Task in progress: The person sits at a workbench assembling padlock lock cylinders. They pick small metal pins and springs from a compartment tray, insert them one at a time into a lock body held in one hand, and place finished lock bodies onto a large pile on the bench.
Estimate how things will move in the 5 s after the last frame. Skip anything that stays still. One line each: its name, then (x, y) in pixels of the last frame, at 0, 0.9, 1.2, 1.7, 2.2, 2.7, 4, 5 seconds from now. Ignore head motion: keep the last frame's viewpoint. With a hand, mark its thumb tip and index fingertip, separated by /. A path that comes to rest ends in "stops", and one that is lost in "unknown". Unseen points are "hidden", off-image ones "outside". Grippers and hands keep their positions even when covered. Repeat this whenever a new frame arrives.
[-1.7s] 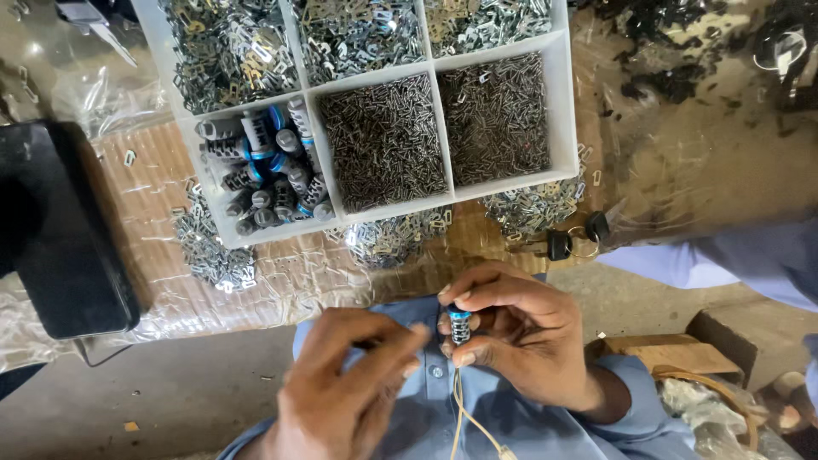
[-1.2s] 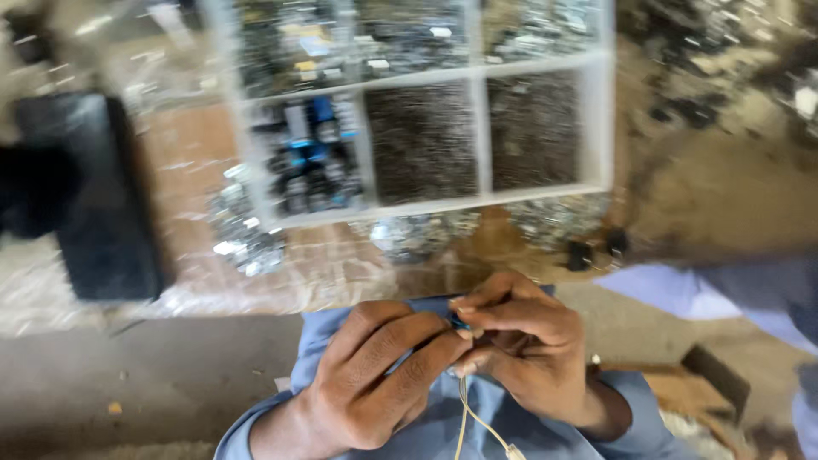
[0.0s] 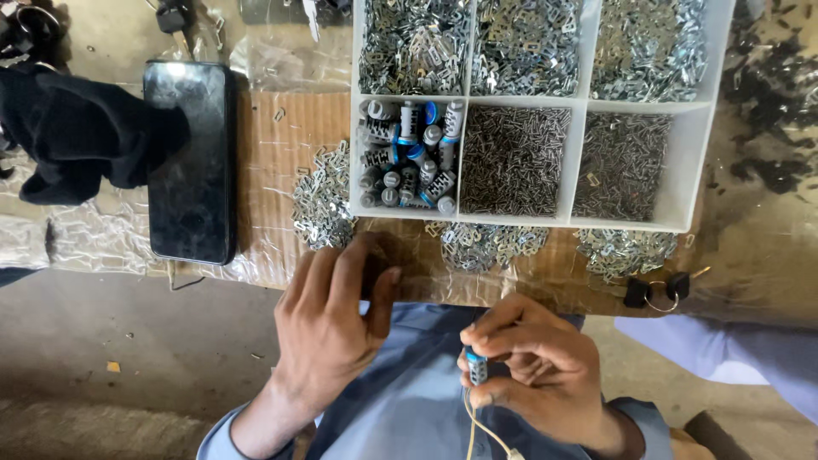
grey lock cylinder with blue ring: (476, 365) (457, 356) (487, 357) (491, 359) (472, 376) (486, 371) (506, 353) (509, 353)
left hand: (391, 265)/(364, 232) (373, 322)/(371, 313) (410, 308)/(416, 302) (467, 367)/(492, 359) (453, 382)/(475, 374) (480, 382)/(481, 350) (501, 372)/(499, 364) (430, 317)/(431, 313)
right hand: (477, 391)/(479, 345) (460, 382)/(463, 335) (483, 383)/(493, 339) (488, 380)/(493, 340) (473, 403)/(476, 362) (487, 397)/(484, 351) (497, 377)/(514, 336) (500, 378)/(515, 330)

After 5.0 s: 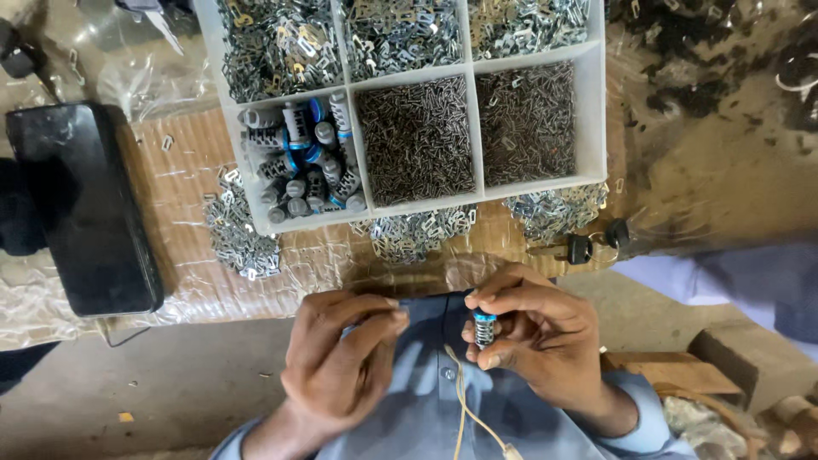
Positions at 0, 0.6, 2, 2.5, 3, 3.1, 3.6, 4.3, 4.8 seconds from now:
grey lock cylinder with blue ring: (484, 328) (450, 349) hidden (597, 222) (466, 232) (437, 248) (437, 273) hidden hidden
pair of black keys on a ring: (598, 243) (598, 243) (598, 243) (598, 243) (433, 270) (379, 287) (375, 304) hidden hidden
left hand: (398, 310)/(397, 307) (438, 358)/(422, 324) (370, 244)/(359, 232) (499, 226)/(516, 192) (415, 241)/(422, 228) (408, 250)/(404, 237) (418, 266)/(416, 262) (351, 166)/(342, 131) (339, 172)/(328, 150)
right hand: (480, 355)/(485, 304) (459, 360)/(450, 328) (387, 295)/(370, 261) (599, 237)/(618, 222) (494, 236)/(493, 222) (454, 244)/(450, 230) (450, 276)/(454, 253) (504, 203)/(517, 158) (482, 187)/(476, 139)

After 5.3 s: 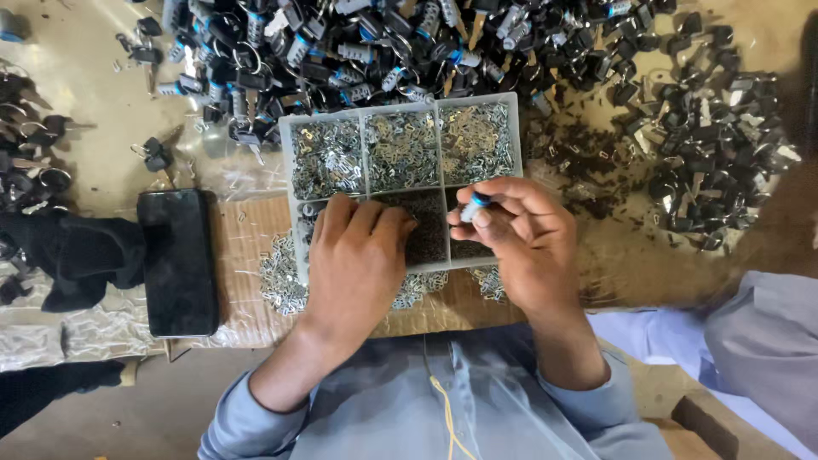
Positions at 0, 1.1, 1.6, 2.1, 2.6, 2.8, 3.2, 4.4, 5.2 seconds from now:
grey lock cylinder with blue ring: (474, 207) (456, 218) (448, 231) (440, 237) (441, 229) (447, 225) (441, 234) (436, 236) (443, 233)
left hand: (406, 226)/(400, 220) (422, 226)/(412, 225) (414, 242)/(420, 228) (422, 244)/(420, 234) (415, 230)/(408, 218) (415, 228)/(410, 224) (429, 241)/(424, 227) (432, 244)/(417, 238) (423, 241)/(421, 230)
right hand: (486, 214)/(484, 187) (455, 240)/(464, 202) (447, 252)/(463, 213) (445, 254)/(453, 225) (445, 247)/(451, 214) (446, 245)/(455, 205) (447, 251)/(451, 221) (441, 252)/(446, 228) (447, 248)/(454, 214)

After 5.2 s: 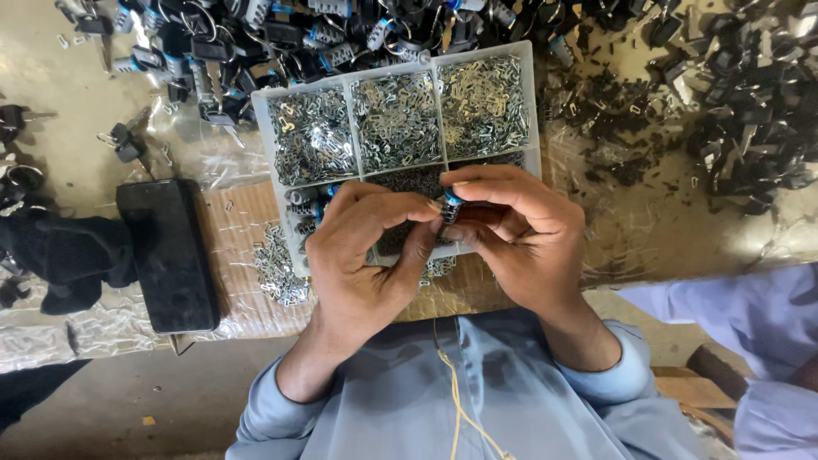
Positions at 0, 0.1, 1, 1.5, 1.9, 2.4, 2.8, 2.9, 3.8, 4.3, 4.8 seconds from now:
left hand: (428, 219)/(425, 208) (425, 221)/(425, 208) (426, 215)/(411, 201) (431, 216)/(426, 207) (433, 220)/(425, 212) (424, 207)/(423, 199) (423, 215)/(421, 198) (421, 215)/(420, 202) (423, 230)/(415, 218) (417, 200)/(415, 184) (411, 204)/(409, 192)
right hand: (455, 222)/(461, 187) (453, 224)/(458, 190) (450, 227)/(450, 190) (454, 221)/(459, 184) (452, 220)/(453, 198) (453, 218)/(463, 174) (451, 222)/(461, 187) (451, 222)/(459, 191) (444, 228)/(444, 201) (448, 219)/(460, 179) (447, 219)/(459, 182)

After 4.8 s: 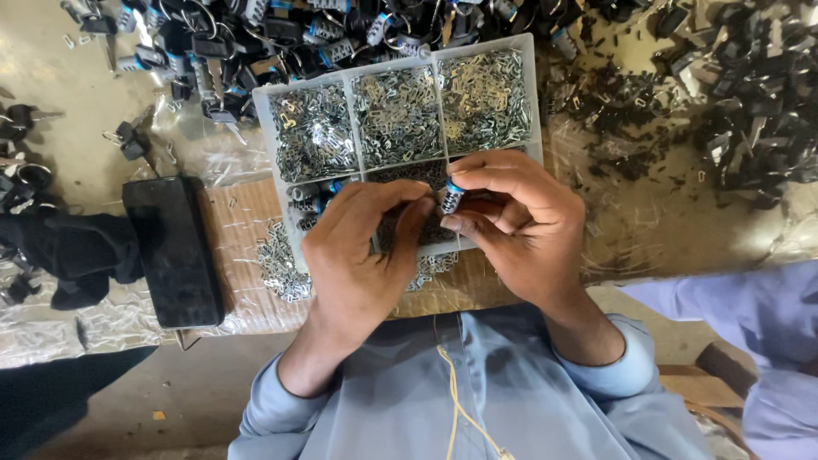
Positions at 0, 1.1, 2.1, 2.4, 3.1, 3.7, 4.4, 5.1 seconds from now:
grey lock cylinder with blue ring: (451, 197) (446, 212) (452, 193) (452, 203) (454, 193) (448, 198) (525, 267) (517, 312)
left hand: (413, 201)/(411, 189) (429, 209)/(402, 202) (420, 204)/(412, 186) (429, 205)/(407, 198) (418, 205)/(413, 191) (423, 211)/(412, 198) (419, 229)/(423, 209) (472, 115)/(481, 107)
right hand: (450, 215)/(462, 178) (447, 224)/(459, 194) (449, 212)/(461, 174) (451, 221)/(466, 189) (450, 210)/(464, 173) (447, 214)/(460, 180) (511, 289)/(538, 256) (514, 330)/(532, 306)

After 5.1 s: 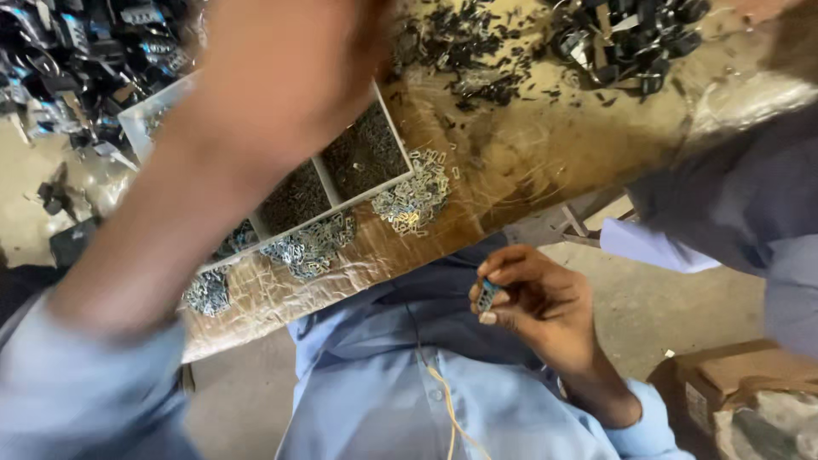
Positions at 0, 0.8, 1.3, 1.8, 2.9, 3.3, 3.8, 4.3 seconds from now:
grey lock cylinder with blue ring: (487, 294) (507, 204) (541, 255) (450, 344) (420, 339) (397, 367) (407, 347) (412, 355)
pair of black keys on a ring: hidden (470, 228) (460, 208) stops
left hand: (326, 88)/(332, 78) (430, 283)/(428, 262) (404, 300)/(386, 278) (402, 303)/(390, 264) (385, 350)/(370, 332) (386, 372)/(357, 346) (337, 309)/(278, 285) (353, 322)/(292, 283)
right hand: (490, 315)/(498, 282) (507, 232)/(527, 191) (529, 276)/(544, 235) (461, 368)/(451, 333) (431, 360)/(417, 318) (414, 385)/(390, 355) (417, 370)/(397, 331) (422, 372)/(402, 338)

